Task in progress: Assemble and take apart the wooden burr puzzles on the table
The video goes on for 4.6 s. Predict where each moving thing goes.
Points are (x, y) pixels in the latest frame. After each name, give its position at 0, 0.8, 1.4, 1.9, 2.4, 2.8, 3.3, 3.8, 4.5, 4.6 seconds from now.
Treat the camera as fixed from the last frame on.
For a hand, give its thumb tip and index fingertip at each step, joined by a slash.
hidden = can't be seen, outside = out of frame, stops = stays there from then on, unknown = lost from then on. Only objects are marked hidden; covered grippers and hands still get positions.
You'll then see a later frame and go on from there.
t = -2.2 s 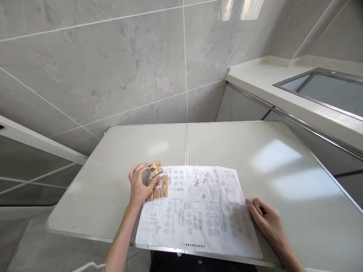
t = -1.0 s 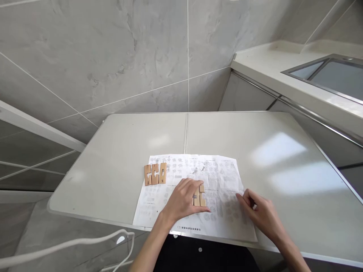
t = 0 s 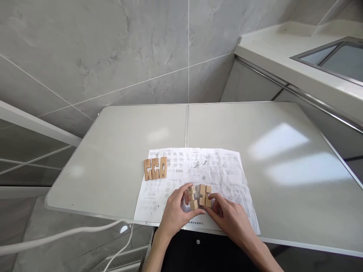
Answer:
small light wooden burr puzzle: (199, 196) (197, 196) (192, 211) (192, 203) (193, 198) (192, 181) (187, 190) (192, 198) (194, 202) (194, 204)
left hand: (205, 213)/(193, 185) (203, 209)/(191, 183) (203, 215)/(195, 189) (194, 213)/(188, 193) (182, 188)/(197, 215) (183, 186)/(189, 195) (192, 195)/(185, 179) (204, 207)/(195, 184) (196, 199)/(200, 194) (195, 198)/(200, 196)
right hand: (205, 206)/(208, 201) (217, 203)/(208, 197) (195, 219)/(191, 210) (196, 206)/(192, 201) (199, 200)/(195, 196) (203, 186)/(200, 181) (201, 191)/(193, 188) (199, 193)/(198, 194) (198, 197)/(198, 198) (198, 195)/(201, 198)

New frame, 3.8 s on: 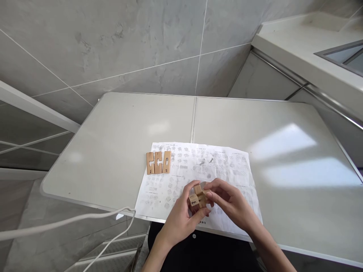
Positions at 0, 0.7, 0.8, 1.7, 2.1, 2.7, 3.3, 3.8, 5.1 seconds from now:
small light wooden burr puzzle: (197, 196) (200, 200) (201, 202) (202, 203) (190, 196) (190, 197) (191, 199) (195, 202) (194, 211)
left hand: (211, 207)/(200, 182) (202, 197)/(205, 192) (201, 197)/(204, 194) (217, 226)/(204, 194) (204, 210)/(191, 186) (204, 211)/(192, 187) (205, 212)/(192, 187) (206, 215)/(195, 190) (208, 229)/(200, 195)
right hand: (206, 192)/(204, 193) (205, 196)/(204, 197) (206, 194)/(207, 197) (213, 187)/(209, 194) (207, 199)/(207, 182) (207, 187)/(207, 187) (203, 200)/(202, 196) (204, 206)/(200, 202) (201, 201)/(206, 219)

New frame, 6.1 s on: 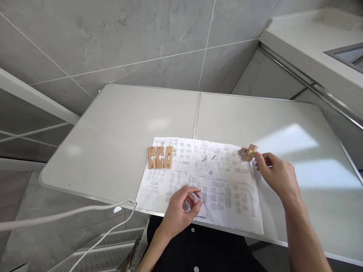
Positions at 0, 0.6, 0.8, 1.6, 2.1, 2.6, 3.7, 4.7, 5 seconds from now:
flat wooden piece with G-shaped notch: (151, 157) (151, 157) (151, 157) (152, 153) (173, 155) (193, 173) (199, 199) (198, 203) (200, 207)
flat wooden piece with C-shaped notch: (160, 157) (160, 157) (160, 157) (160, 153) (180, 158) (200, 178) stops
flat wooden piece with closed slot: (168, 157) (168, 157) (168, 157) (169, 156) (186, 161) (207, 183) (218, 194) (214, 205) (215, 205)
left hand: (202, 202)/(203, 194) (201, 201)/(203, 194) (201, 201)/(203, 195) (172, 167)/(164, 150) (185, 177)/(189, 160) (191, 181)/(188, 168) (190, 194)/(187, 212) (189, 196)/(185, 214) (191, 202)/(187, 220)
right hand: (255, 154)/(256, 165) (252, 156)/(254, 167) (256, 159)/(256, 171) (242, 181)/(244, 197) (241, 181)/(243, 196) (206, 193)/(212, 174) (222, 220)/(218, 179) (216, 234)/(210, 188) (221, 238)/(212, 189)

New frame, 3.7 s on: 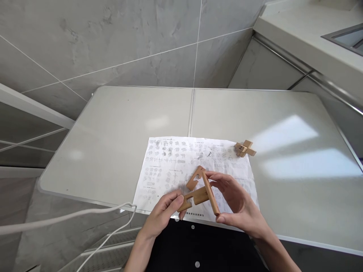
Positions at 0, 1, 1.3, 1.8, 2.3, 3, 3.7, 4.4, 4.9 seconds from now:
flat wooden piece with G-shaped notch: (193, 199) (192, 203) (194, 207) (195, 213) (196, 214) (203, 209) (198, 203) (176, 190) (177, 190)
flat wooden piece with C-shaped notch: (195, 178) (195, 178) (195, 178) (195, 178) (195, 178) (195, 178) (195, 178) (194, 180) (213, 178)
flat wooden piece with closed slot: (210, 193) (208, 204) (209, 205) (204, 213) (205, 213) (204, 214) (198, 206) (175, 184) (177, 184)
left hand: (184, 195)/(182, 213) (183, 197)/(180, 214) (185, 203)/(183, 221) (190, 208)/(187, 224) (195, 209)/(188, 226) (199, 210)/(199, 221) (194, 203)/(196, 216) (175, 190)/(182, 189) (176, 189)/(185, 189)
right hand: (215, 220)/(211, 178) (211, 234)/(203, 188) (216, 237)/(205, 189) (213, 247)/(199, 196) (215, 247)/(200, 196) (213, 248)/(198, 196) (211, 240)/(197, 186) (193, 187)/(198, 168) (214, 178)/(214, 165)

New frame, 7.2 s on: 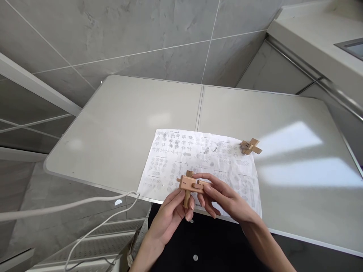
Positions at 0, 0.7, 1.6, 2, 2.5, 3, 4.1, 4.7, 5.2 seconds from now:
flat wooden piece with G-shaped notch: (187, 194) (195, 196) (201, 200) (204, 195) (214, 172) (249, 163) stops
flat wooden piece with C-shaped notch: (192, 184) (190, 189) (196, 192) (198, 196) (214, 172) (249, 163) stops
flat wooden piece with closed slot: (189, 183) (197, 191) (205, 195) (208, 200) (214, 172) (250, 163) stops
left hand: (187, 188)/(192, 201) (198, 200)/(199, 216) (206, 207)/(203, 223) (205, 207)/(204, 226) (190, 180)/(195, 197) (162, 165)/(160, 174) (165, 169)/(163, 179) (165, 168)/(161, 178) (164, 165)/(160, 175)
right hand: (204, 184)/(190, 179) (201, 191)/(199, 200) (206, 197)/(205, 204) (208, 200)/(209, 211) (218, 178)/(218, 190) (251, 171)/(252, 176) (235, 189)/(234, 191) (227, 187)/(225, 188) (224, 185)/(221, 186)

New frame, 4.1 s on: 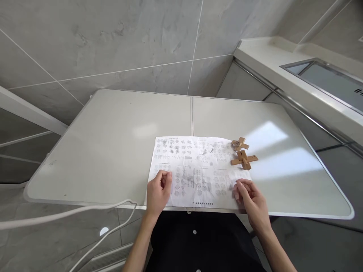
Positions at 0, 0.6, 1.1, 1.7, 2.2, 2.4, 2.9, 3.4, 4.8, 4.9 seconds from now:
right hand: (237, 182)/(236, 185) (230, 182)/(228, 184) (226, 181)/(224, 183) (228, 180)/(225, 181) (229, 181)/(226, 183) (229, 181)/(226, 182) (230, 182)/(227, 183) (230, 182)/(227, 184) (260, 146)/(258, 148) (256, 140)/(256, 144)

